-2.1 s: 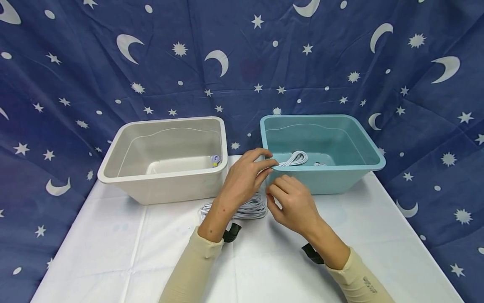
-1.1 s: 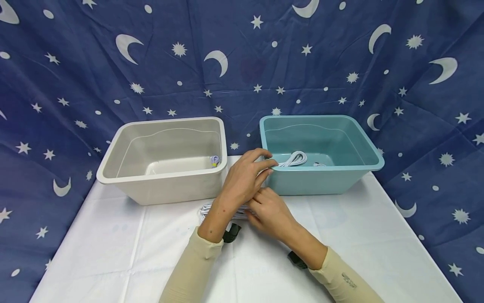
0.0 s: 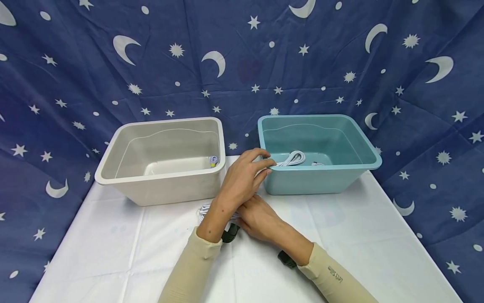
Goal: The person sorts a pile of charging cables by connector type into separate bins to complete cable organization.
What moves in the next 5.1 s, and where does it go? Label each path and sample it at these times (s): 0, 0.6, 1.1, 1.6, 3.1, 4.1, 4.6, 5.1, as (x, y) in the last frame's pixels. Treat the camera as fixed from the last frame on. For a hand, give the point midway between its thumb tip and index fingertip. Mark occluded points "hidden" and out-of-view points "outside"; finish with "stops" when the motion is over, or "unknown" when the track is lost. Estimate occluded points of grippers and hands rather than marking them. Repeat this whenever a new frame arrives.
coiled white charging cable: (231, 210) (233, 211) (238, 216) (242, 216) (287, 204) (314, 168) (314, 157) (298, 160)
right hand: (235, 211) (234, 209) (235, 211) (242, 214) (291, 208) (313, 170) (313, 158) (308, 161)

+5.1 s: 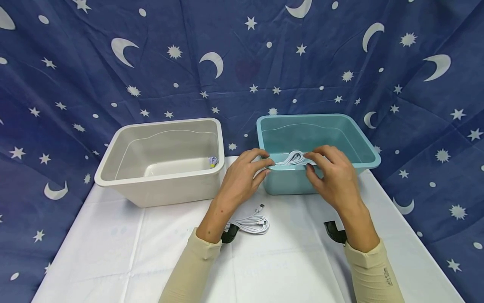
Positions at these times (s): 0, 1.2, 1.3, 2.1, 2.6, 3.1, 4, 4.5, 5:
right hand: (306, 160) (276, 187) (272, 190) (253, 204) (243, 214) (238, 219) (239, 227) (244, 229) (257, 227)

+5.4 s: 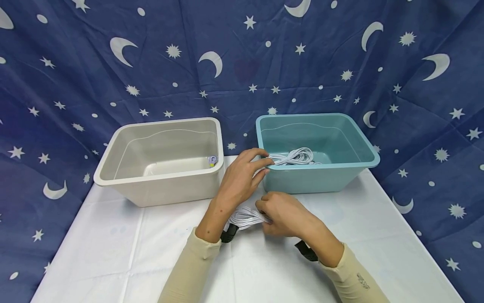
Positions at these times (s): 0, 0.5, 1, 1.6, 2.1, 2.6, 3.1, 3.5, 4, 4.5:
coiled white USB charging cable: (259, 217) (274, 209) (287, 203) (297, 178) (303, 161) (304, 158) (306, 154) (296, 158) stops
right hand: (267, 220) (279, 211) (288, 202) (297, 179) (304, 160) (306, 156) (312, 152) (313, 153) (310, 156) (307, 159)

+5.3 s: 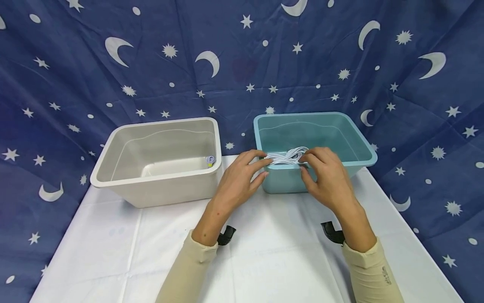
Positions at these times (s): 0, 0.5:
left hand: (269, 167) (266, 177)
right hand: (300, 166) (290, 173)

